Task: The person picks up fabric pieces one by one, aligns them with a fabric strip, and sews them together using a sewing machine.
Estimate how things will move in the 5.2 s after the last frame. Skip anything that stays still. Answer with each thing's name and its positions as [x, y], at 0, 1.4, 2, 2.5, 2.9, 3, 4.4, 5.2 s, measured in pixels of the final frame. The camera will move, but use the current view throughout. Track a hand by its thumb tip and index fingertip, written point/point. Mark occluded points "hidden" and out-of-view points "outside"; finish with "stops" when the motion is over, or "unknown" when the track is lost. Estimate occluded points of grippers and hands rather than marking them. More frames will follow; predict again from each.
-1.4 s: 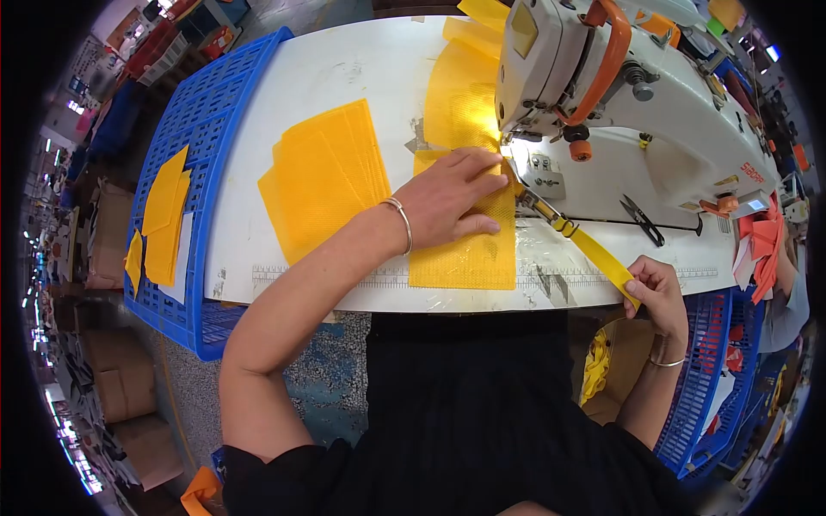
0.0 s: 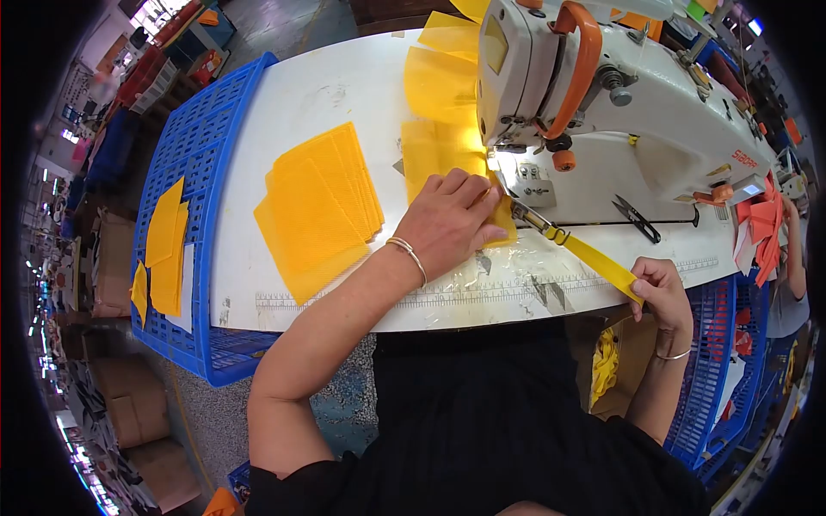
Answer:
yellow mesh fabric piece: [452, 181] [436, 129] [436, 65] stops
yellow mesh fabric piece: hidden [310, 213] [304, 219] [447, 247] [457, 238] [459, 236] [454, 173] [447, 131]
left hand: [501, 227]/[494, 190] [466, 216]/[464, 177] [274, 205]/[279, 203] [481, 239]/[478, 197] [490, 230]/[483, 181] [490, 229]/[483, 182] [496, 220]/[493, 191] [492, 211]/[489, 182]

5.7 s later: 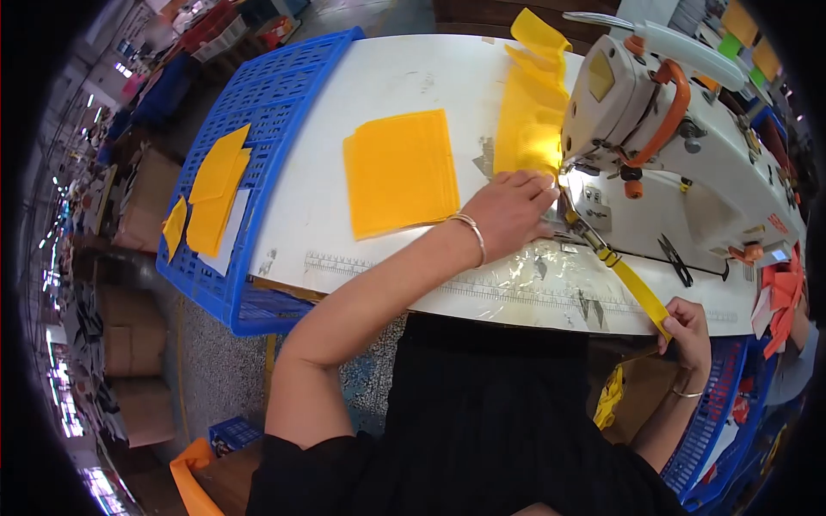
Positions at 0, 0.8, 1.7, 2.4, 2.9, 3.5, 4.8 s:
yellow mesh fabric piece: [529, 134] [560, 88] stops
yellow mesh fabric piece: [400, 173] [479, 221] [521, 241] [526, 226] [528, 185] [528, 157] [532, 134]
left hand: [548, 221]/[548, 190] [467, 206]/[465, 201] [556, 237]/[557, 196] [558, 231]/[560, 200] [559, 235]/[561, 206] [557, 232]/[561, 201] [420, 161]/[417, 161]

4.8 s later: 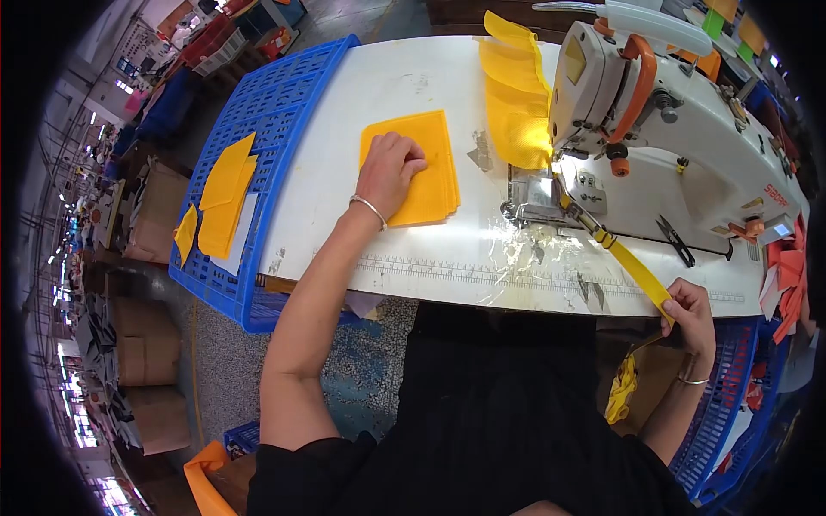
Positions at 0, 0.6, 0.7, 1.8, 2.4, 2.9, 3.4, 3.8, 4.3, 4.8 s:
yellow mesh fabric piece: [409, 168] [508, 239] [509, 236] [518, 222] [519, 204] [521, 173] [519, 145] [518, 130] [520, 121] [520, 121]
left hand: [416, 157]/[414, 157] [529, 224]/[526, 209] [534, 229]/[532, 203] [555, 221]/[549, 178] [552, 211]/[552, 185] [549, 208]/[552, 191] [547, 208]/[552, 192] [551, 203]/[552, 182] [481, 173]/[482, 154] [418, 167]/[416, 160]

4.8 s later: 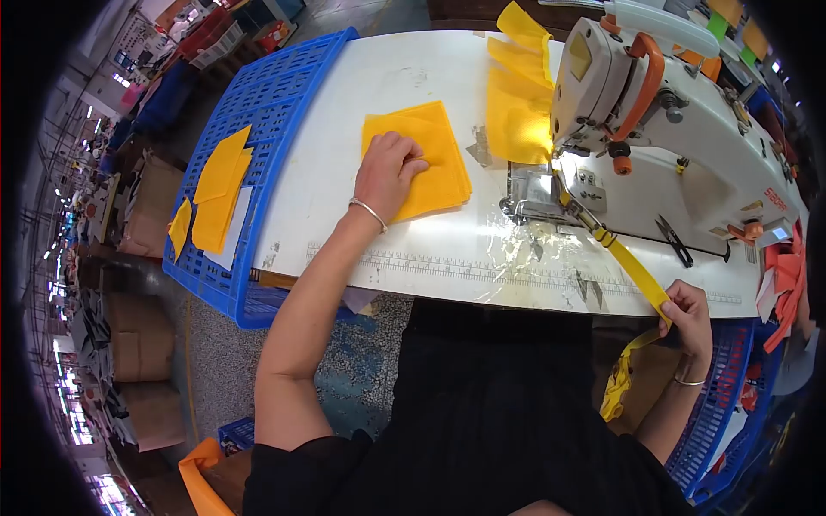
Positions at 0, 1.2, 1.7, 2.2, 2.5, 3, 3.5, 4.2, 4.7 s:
yellow mesh fabric piece: [414, 160] [516, 216] [521, 199] [522, 157] [521, 135] [520, 122] [521, 117] stops
yellow mesh fabric piece: hidden [418, 161] [418, 161] [418, 161] [418, 161] [418, 161] [418, 161] [420, 156] [508, 227]
left hand: [417, 161]/[414, 154] [547, 214]/[543, 174] [552, 209]/[551, 173] [547, 207]/[553, 182] [545, 208]/[553, 184] [549, 203]/[551, 178] [546, 202]/[546, 174] [422, 158]/[415, 153] [527, 228]/[527, 197]

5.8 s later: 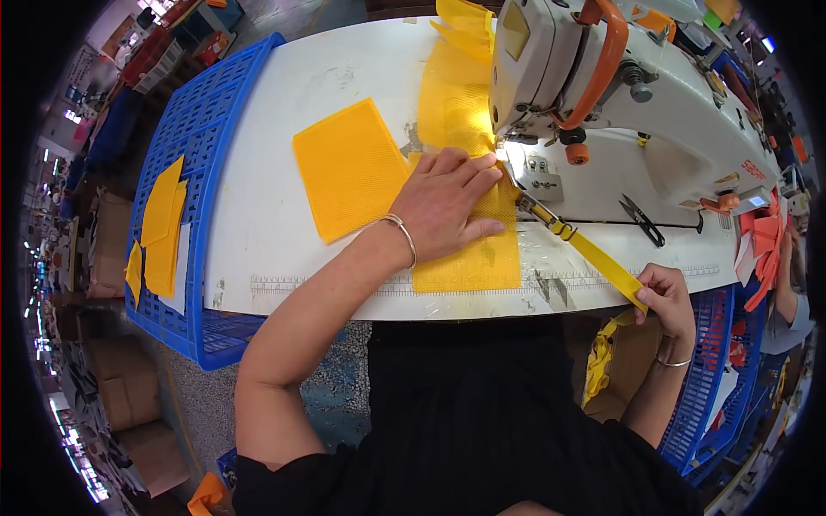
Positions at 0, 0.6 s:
yellow mesh fabric piece: [465, 222] [460, 191]

